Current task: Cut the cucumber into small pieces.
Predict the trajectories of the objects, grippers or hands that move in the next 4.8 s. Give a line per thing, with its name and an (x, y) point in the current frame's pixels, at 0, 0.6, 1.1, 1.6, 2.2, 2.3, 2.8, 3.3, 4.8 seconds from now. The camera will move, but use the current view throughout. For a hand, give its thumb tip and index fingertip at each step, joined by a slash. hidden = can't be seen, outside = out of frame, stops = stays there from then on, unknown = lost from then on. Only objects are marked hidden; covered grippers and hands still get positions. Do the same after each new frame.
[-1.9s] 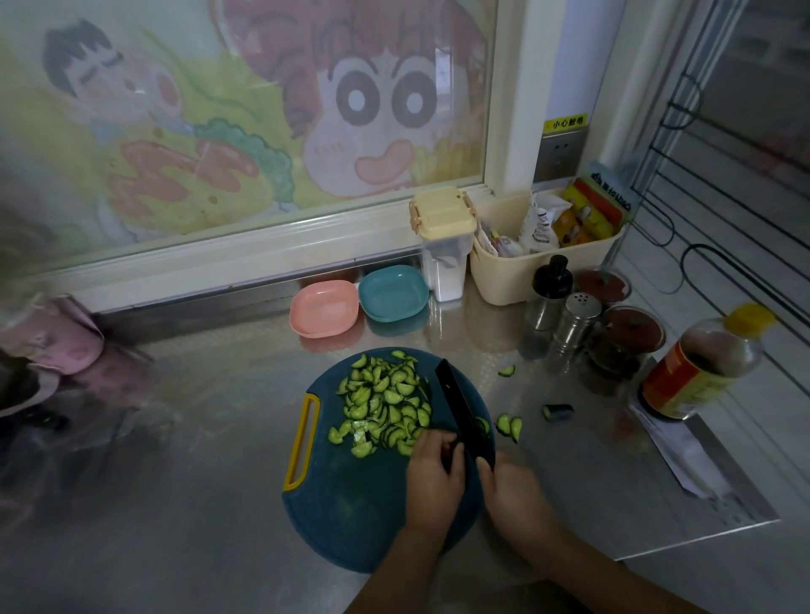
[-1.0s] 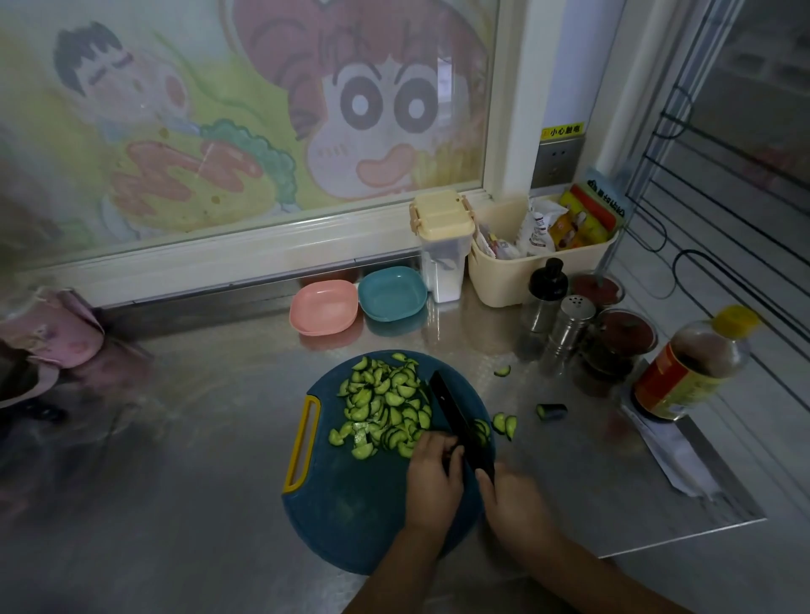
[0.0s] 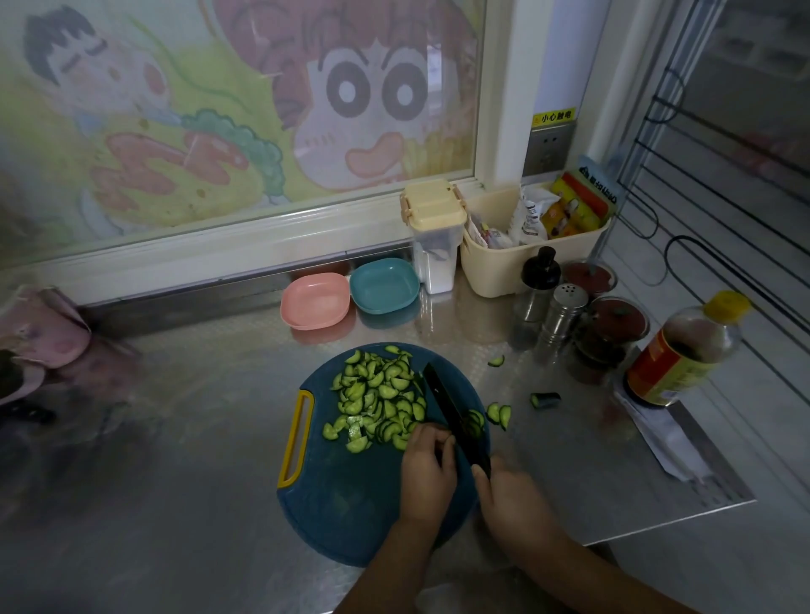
right hand: (473, 454)/(478, 457) (469, 447)/(474, 455) (472, 447)/(473, 452) (464, 453)/(473, 449) (469, 450)/(473, 453) (467, 453)/(472, 456) (462, 454)/(470, 455) (466, 456)/(469, 464) (459, 468)/(467, 461)

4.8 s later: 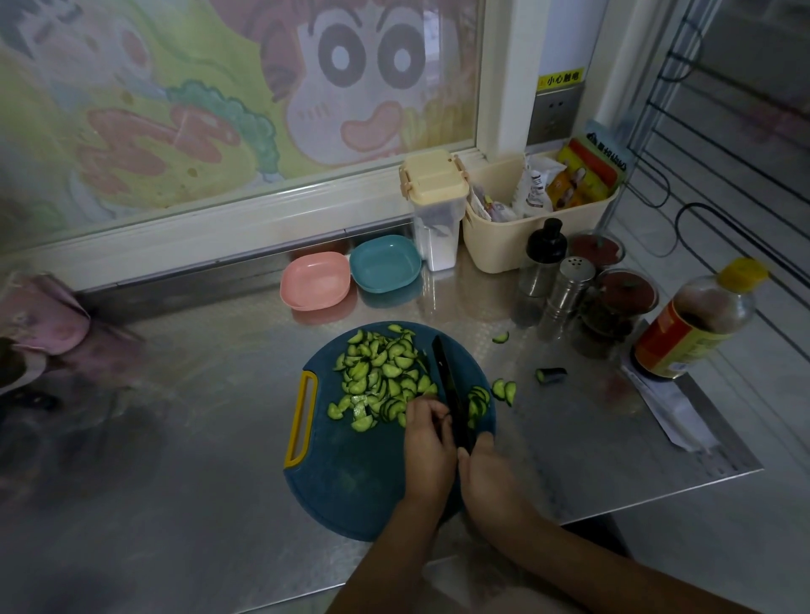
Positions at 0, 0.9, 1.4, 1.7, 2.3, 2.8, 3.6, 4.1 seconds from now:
black kitchen knife: (457, 403) (455, 388) (443, 397) (443, 406) (494, 378) (509, 358) (485, 386) (462, 384)
pile of cucumber slices: (383, 377) (383, 377) (377, 369) (378, 370) (387, 376) (386, 379) (369, 378) (397, 387)
left hand: (439, 420)/(446, 417) (417, 419)/(432, 407) (446, 441)/(448, 362) (429, 453)/(432, 369) (403, 422)/(373, 369) (499, 412)/(486, 368) (425, 368)/(427, 317) (387, 387)/(385, 348)
right hand: (465, 444)/(473, 438) (464, 415)/(470, 414) (454, 407)/(453, 379) (462, 405)/(460, 384) (528, 391)/(542, 385) (529, 378)/(561, 397) (496, 390)/(524, 418) (458, 368)/(470, 410)

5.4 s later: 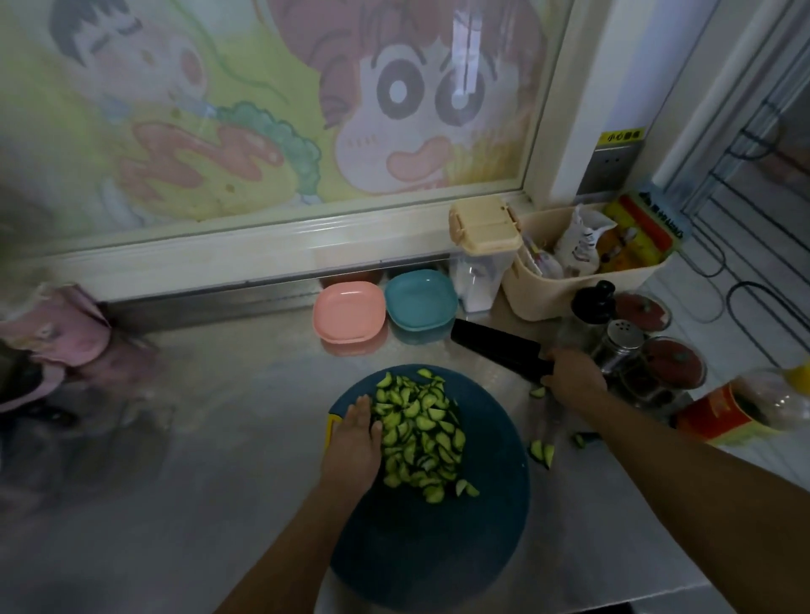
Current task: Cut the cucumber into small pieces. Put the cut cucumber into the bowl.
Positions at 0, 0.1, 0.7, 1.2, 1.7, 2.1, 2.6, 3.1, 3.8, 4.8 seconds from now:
round teal cutting board with yellow handle: (428, 485) (428, 485) (423, 492) (424, 489) (418, 452) (379, 372) (322, 302) (304, 304) (301, 362) (336, 448)
small teal bowl: (421, 300) (421, 300) (421, 300) (421, 300) (421, 300) (428, 298) (438, 295) (429, 298) (434, 372) outside
pile of cucumber slices: (419, 433) (419, 433) (419, 433) (406, 430) (396, 391) (354, 314) (300, 262) (284, 269) (283, 309) (327, 377)
left hand: (375, 421)/(359, 393) (370, 424)/(352, 397) (321, 466)/(320, 482) (323, 444)/(320, 493) (318, 426)/(321, 458) (303, 386)/(322, 374) (263, 312)/(273, 304) (245, 319)/(264, 307) (231, 376)/(246, 364) (276, 460)/(289, 436)
right hand: (547, 373)/(548, 363) (548, 374)/(547, 366) (520, 513)/(530, 504) (500, 437)/(502, 453) (501, 383)/(486, 396) (452, 301)/(443, 306) (442, 299)/(437, 300) (436, 314)/(442, 323) (468, 370)/(473, 393) (342, 439)/(357, 387)

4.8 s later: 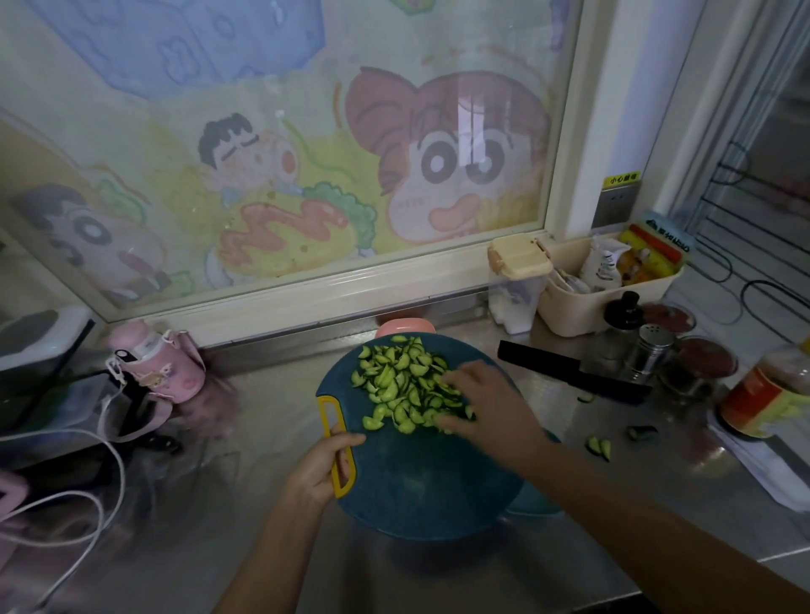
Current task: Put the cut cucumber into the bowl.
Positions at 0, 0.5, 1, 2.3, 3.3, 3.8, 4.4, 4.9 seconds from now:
round teal cutting board with yellow handle: (424, 434) (446, 458) (440, 470) (423, 464) (423, 454) (406, 438) (440, 443) (446, 461)
pile of cucumber slices: (405, 384) (436, 391) (436, 405) (427, 408) (424, 395) (411, 384) (449, 391) (460, 412)
left hand: (379, 442)/(383, 427) (379, 466)/(394, 443) (382, 473)/(394, 455) (368, 470)/(378, 460) (366, 460)/(380, 435) (348, 443)/(366, 417) (381, 439)/(400, 412) (388, 448)/(406, 420)
right hand: (434, 417)/(439, 379) (392, 442)/(398, 440) (445, 476)/(448, 472) (502, 486)/(502, 465) (488, 458)/(491, 429) (533, 467)/(533, 460) (437, 363)/(440, 325) (431, 411)/(426, 366)

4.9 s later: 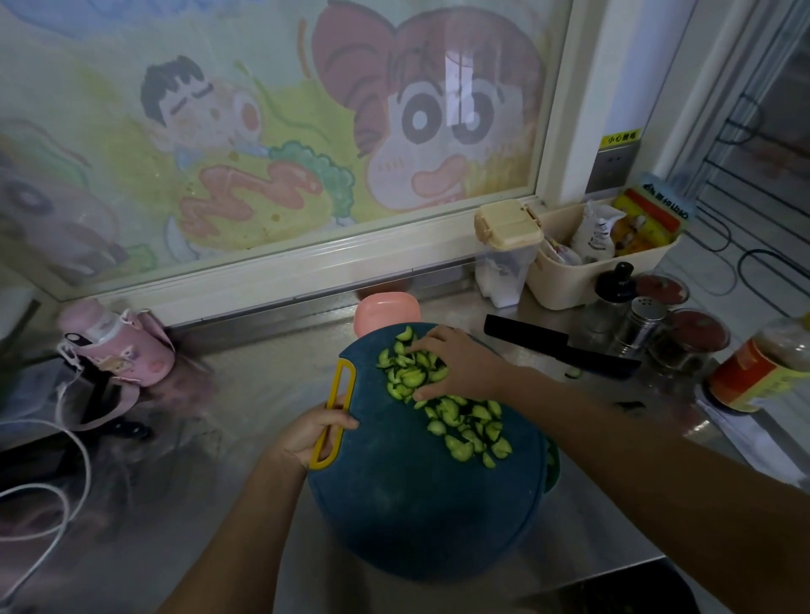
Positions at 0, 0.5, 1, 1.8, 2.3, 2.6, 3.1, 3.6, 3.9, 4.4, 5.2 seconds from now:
round teal cutting board with yellow handle: (428, 448) (427, 464) (421, 481) (407, 478) (395, 477) (391, 466) (412, 475) (399, 461) (393, 456) (374, 446) (401, 436)
pile of cucumber slices: (443, 395) (435, 408) (429, 425) (429, 428) (415, 425) (409, 412) (420, 420) (405, 408) (396, 400) (374, 390) (404, 381)
left hand: (365, 438)/(386, 405) (365, 451)/(386, 423) (358, 455)/(370, 453) (350, 469)/(369, 443) (335, 477)/(357, 450) (328, 468)/(350, 439) (354, 471)/(374, 440) (343, 468)/(362, 439) (337, 460)/(355, 431) (310, 452)/(332, 423) (342, 441)/(362, 411)
right hand: (412, 395)/(407, 347) (430, 432)/(430, 389) (444, 487)/(444, 407) (483, 462)/(487, 423) (514, 437)/(515, 425) (456, 460)/(465, 380) (437, 474)/(448, 416) (465, 464)/(463, 431) (490, 460)/(492, 432) (469, 469)/(473, 400) (476, 465)/(472, 423)

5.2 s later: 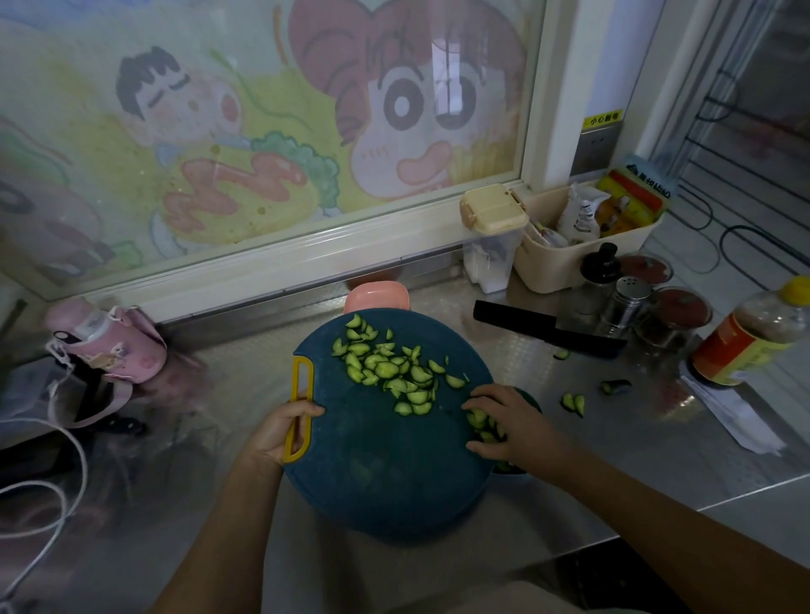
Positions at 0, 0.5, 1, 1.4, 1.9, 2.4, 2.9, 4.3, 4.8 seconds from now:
round teal cutting board with yellow handle: (390, 419) (373, 412) (391, 406) (389, 356) (404, 351) (411, 384) (411, 394) (416, 446) (416, 443)
pile of cucumber slices: (391, 366) (369, 360) (395, 348) (404, 308) (422, 310) (437, 347) (443, 359) (440, 422) (446, 422)
left hand: (330, 425)/(351, 396) (310, 413)/(325, 398) (305, 383)/(331, 372) (271, 355)/(307, 344) (350, 381)/(355, 367) (340, 392)/(351, 381) (346, 391)/(355, 380) (342, 412)/(355, 405) (351, 415)/(357, 407)
right hand: (465, 445)/(461, 405) (498, 415)/(499, 410) (498, 386)/(482, 368) (490, 379)/(488, 360) (490, 362)/(502, 353) (449, 423)/(453, 396) (446, 451)/(444, 432) (431, 456)/(430, 403) (452, 448)/(454, 410)

